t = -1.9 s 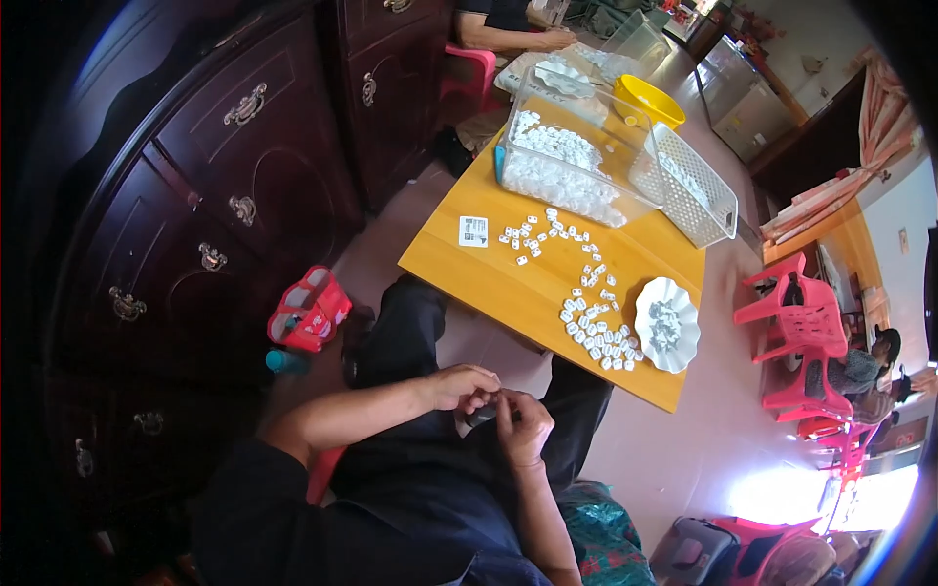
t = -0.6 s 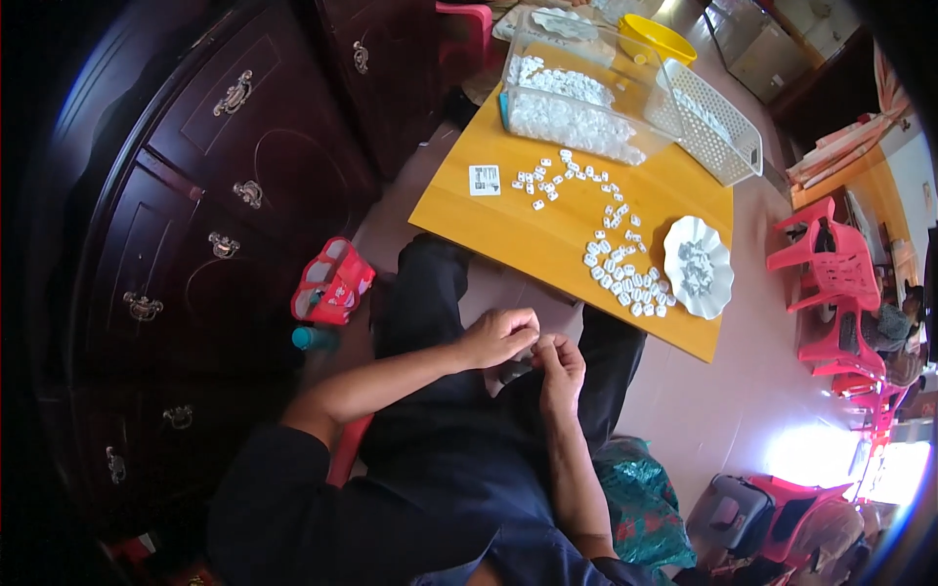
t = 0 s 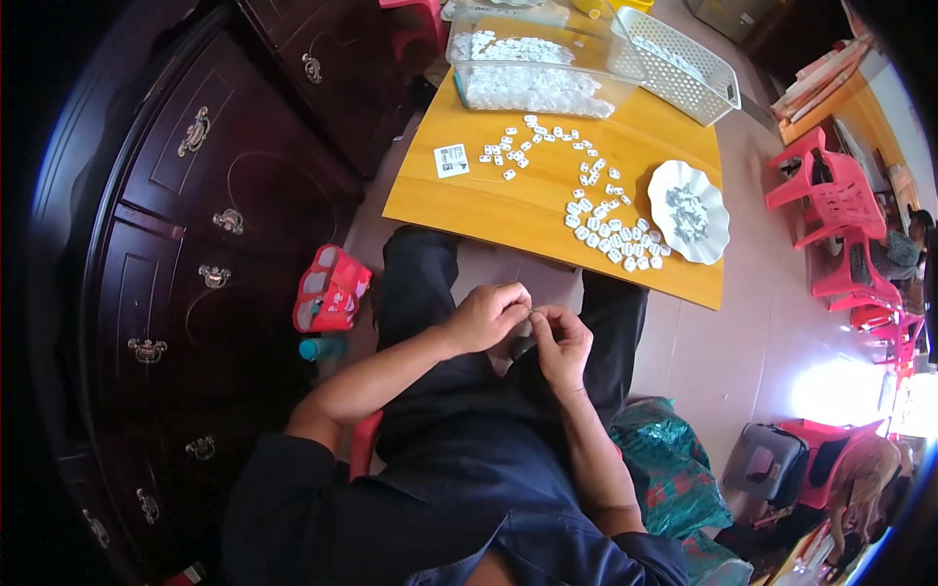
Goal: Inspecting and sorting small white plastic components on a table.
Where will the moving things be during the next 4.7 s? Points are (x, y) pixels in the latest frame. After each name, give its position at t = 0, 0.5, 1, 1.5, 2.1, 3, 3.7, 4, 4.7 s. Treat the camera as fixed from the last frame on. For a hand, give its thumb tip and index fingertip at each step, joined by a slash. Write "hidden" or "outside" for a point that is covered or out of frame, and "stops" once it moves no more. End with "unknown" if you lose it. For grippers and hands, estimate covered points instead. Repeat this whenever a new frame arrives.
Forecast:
left hand: (527, 306)/(523, 306) (523, 310)/(521, 313) (521, 311)/(517, 309) (512, 320)/(510, 327) (522, 322)/(520, 319) (510, 317)/(510, 328) (499, 321)/(496, 333) stops
right hand: (536, 316)/(538, 314) (535, 314)/(537, 313) (533, 317)/(529, 323) (528, 327)/(532, 326) (527, 318)/(523, 329) (524, 322)/(530, 320) (572, 171)/(573, 170) (576, 145)/(575, 145) (545, 149)/(549, 145)

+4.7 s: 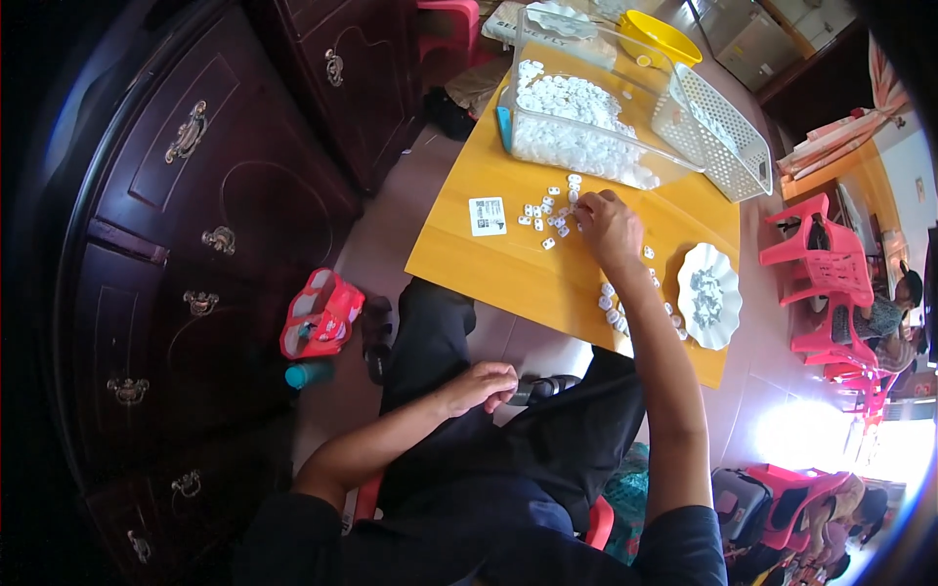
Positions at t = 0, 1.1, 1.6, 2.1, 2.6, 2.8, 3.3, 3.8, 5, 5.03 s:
small white plastic piece with metal insert: hidden (589, 243) (588, 315) (583, 390) (577, 399) (580, 395) (577, 398) (574, 399) (575, 388) (575, 389)
left hand: (514, 380)/(511, 393) (513, 373)/(511, 383) (513, 374)/(511, 384) (551, 385)/(550, 389) (578, 392)/(574, 390) (574, 390)/(574, 388) (576, 393)/(575, 391) (574, 396)/(570, 395) (564, 252)/(567, 240) (566, 251)/(569, 242)
right hand: (581, 212)/(585, 207) (599, 230)/(599, 229) (590, 251)/(594, 248) (584, 392)/(584, 386) (586, 400)/(579, 391) (588, 399)/(579, 396) (584, 398)/(573, 401) (578, 399)/(568, 402) (586, 392)/(578, 396) (585, 392)/(577, 395)

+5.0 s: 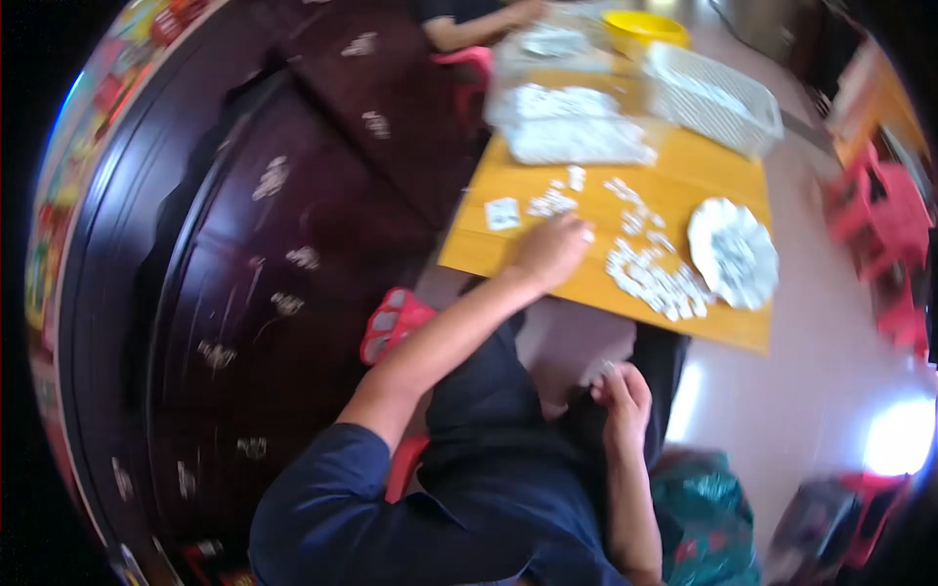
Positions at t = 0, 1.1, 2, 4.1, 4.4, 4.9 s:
small white plastic piece with metal insert: (607, 368) hidden (593, 388) hidden hidden hidden
small white plastic piece with holes: (588, 236) hidden (583, 380) (592, 378) (596, 383) (603, 380)
left hand: (588, 239)/(592, 232) (596, 334)/(602, 331) (578, 387)/(592, 372) (587, 384)/(599, 370) (590, 388)/(601, 377) (596, 397)/(610, 365)
right hand: (616, 369)/(609, 373) (630, 358)/(619, 346) (600, 387)/(593, 390) unknown

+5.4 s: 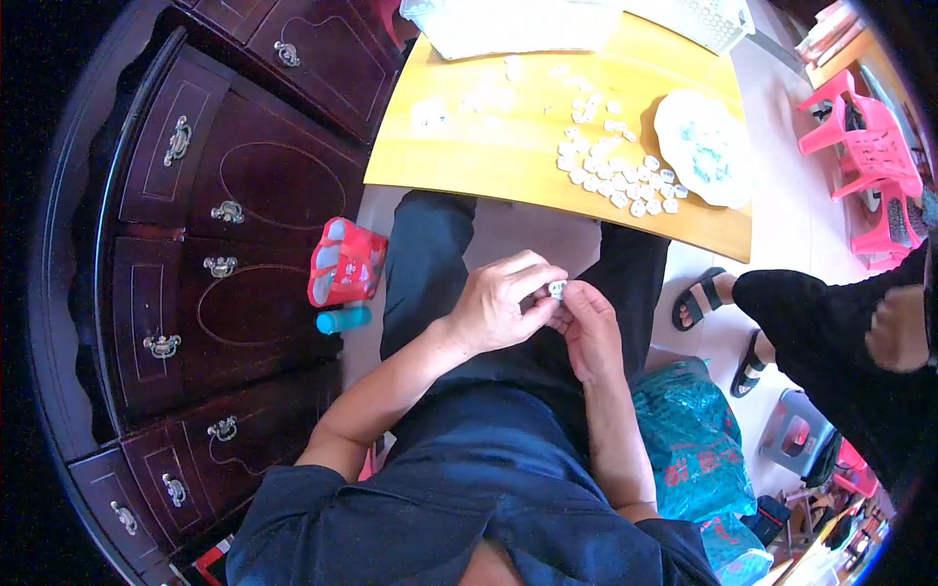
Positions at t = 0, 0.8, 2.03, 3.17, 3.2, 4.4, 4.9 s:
small white plastic piece with holes: (557, 289) (549, 289) (545, 290) (556, 294) (557, 294) (580, 161) hidden
left hand: (551, 299)/(560, 275) (547, 293)/(553, 280) (545, 312)/(558, 266) (556, 294)/(559, 283) (555, 294)/(559, 284) (579, 167)/(580, 151) (540, 133)/(544, 112)
right hand: (573, 285)/(555, 286) (563, 289)/(550, 293) stops

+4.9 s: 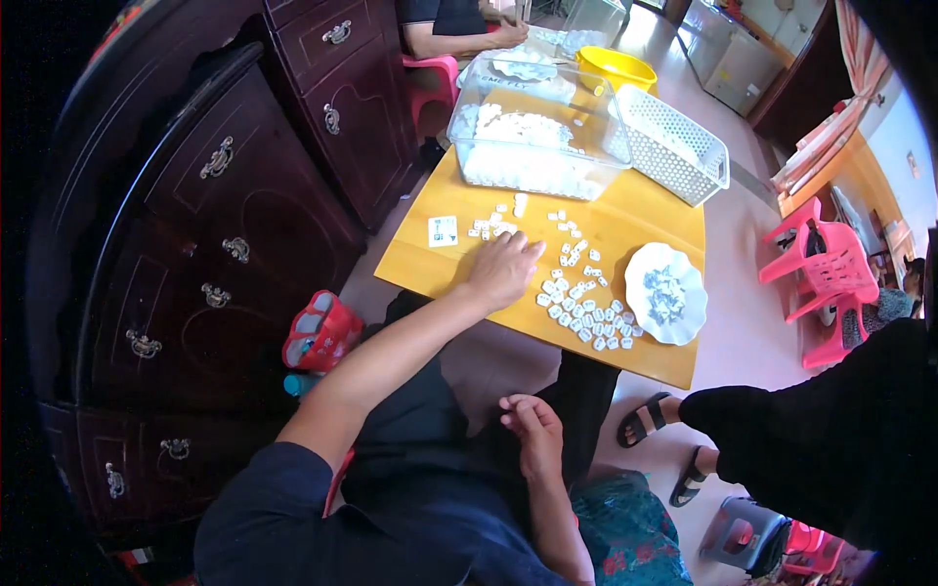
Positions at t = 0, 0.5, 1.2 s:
left hand: (531, 267)/(538, 249) (538, 276)/(548, 261) (555, 267)/(548, 266)

